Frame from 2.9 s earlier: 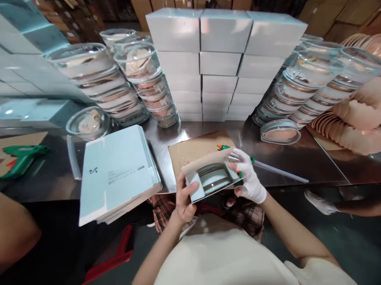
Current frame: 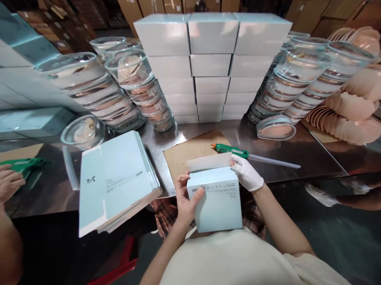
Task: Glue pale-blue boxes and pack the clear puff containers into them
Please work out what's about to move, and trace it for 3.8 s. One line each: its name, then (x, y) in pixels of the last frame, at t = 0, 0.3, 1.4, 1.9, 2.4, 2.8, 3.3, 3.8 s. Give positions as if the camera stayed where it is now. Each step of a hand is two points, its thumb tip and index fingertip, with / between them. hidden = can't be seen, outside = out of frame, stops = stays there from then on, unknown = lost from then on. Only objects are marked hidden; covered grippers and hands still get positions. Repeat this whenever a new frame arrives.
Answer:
pale-blue cardboard box: (215, 199) (212, 199) (326, 54) outside (270, 6) stops
pale-blue cardboard box: (114, 179) (114, 179) (114, 179) (114, 179) (95, 182) (203, 194) (205, 217) (214, 184)
left hand: (200, 187)/(188, 178) (202, 186)/(196, 182) (188, 192)/(156, 168) (137, 208)/(92, 204) (96, 180)/(65, 186) (186, 198)/(182, 196) (197, 231)/(194, 200) (206, 221)/(195, 190)
right hand: (231, 165)/(218, 161) (224, 187)/(214, 179) (321, 91)/(357, 59) outside unknown

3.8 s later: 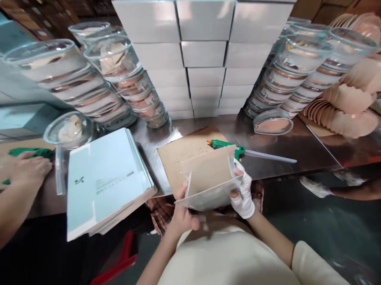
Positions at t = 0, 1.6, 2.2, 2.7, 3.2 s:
green hot glue gun: (229, 147) hidden (247, 163) (225, 154) (226, 151)
pale-blue cardboard box: (210, 182) (210, 198) (204, 195) (206, 199) (206, 202)
left hand: (201, 221)/(191, 188) (204, 185)/(197, 178) (196, 189)/(189, 182) (195, 190)/(189, 183) (189, 190)/(174, 179)

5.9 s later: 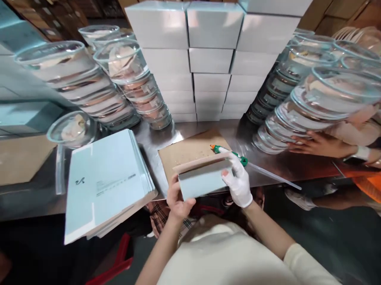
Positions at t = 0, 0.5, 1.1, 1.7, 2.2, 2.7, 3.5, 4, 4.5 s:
green hot glue gun: (229, 154) (233, 161) (248, 150) (228, 190) (249, 166) (229, 159) (232, 160) stops
pale-blue cardboard box: (204, 177) (202, 176) (206, 198) (213, 200) (210, 200) (195, 205) (210, 210) (210, 208) (197, 186)
left hand: (190, 198)/(183, 180) (199, 199)/(190, 179) (197, 190)/(192, 184) (212, 188)/(206, 182) (204, 188)/(197, 181) (182, 194)/(177, 188) (199, 188)/(196, 189) (191, 180)/(191, 182) (163, 166)/(168, 162)
right hand: (220, 172)/(217, 154) (233, 174)/(239, 179) (245, 168)/(254, 164) (225, 202)/(225, 199) (240, 176)/(240, 176) (234, 162)/(235, 164) (220, 194)/(213, 188) (222, 199)/(225, 173) (218, 194)/(210, 199)

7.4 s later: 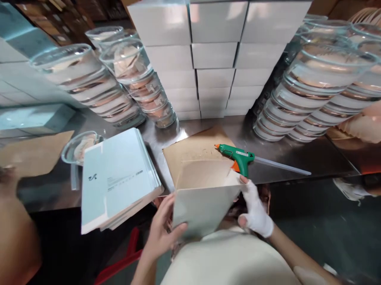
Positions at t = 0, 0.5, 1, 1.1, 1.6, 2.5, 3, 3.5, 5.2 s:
green hot glue gun: (237, 157) (237, 157) (237, 156) (237, 158) (270, 157) (254, 168) (232, 156) stops
pale-blue cardboard box: (205, 202) (212, 186) (203, 199) (205, 201) (213, 196) (211, 198) (215, 201) (214, 210) (199, 176)
left hand: (185, 219)/(181, 199) (196, 207)/(196, 195) (192, 207)/(187, 197) (192, 205)/(188, 195) (202, 185)/(198, 177) (199, 190)/(194, 182) (199, 197)/(196, 187) (197, 196)/(196, 191) (189, 223)/(176, 179)

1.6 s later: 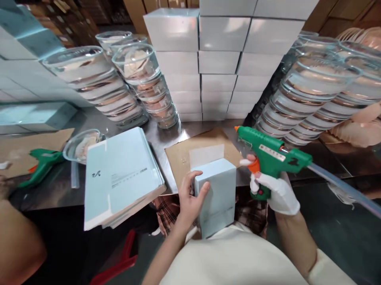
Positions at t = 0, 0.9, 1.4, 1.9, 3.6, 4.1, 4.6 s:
green hot glue gun: (271, 155) (255, 166) (237, 153) stops
pale-blue cardboard box: (214, 194) (212, 196) (217, 199) (216, 207) (201, 176) (226, 189) (220, 190)
clear round puff container: (323, 75) (323, 75) (323, 75) (323, 75) hidden (263, 148) (226, 174)
left hand: (205, 182)/(201, 175) (202, 187)/(197, 180) (203, 194)/(198, 184) (200, 193)/(199, 189) (194, 218)/(179, 177) (200, 218)/(201, 168) (197, 194)/(192, 177)
right hand: (250, 172)/(250, 171) (243, 175)/(243, 176) (231, 163)/(229, 157) (225, 195)/(214, 183) unknown

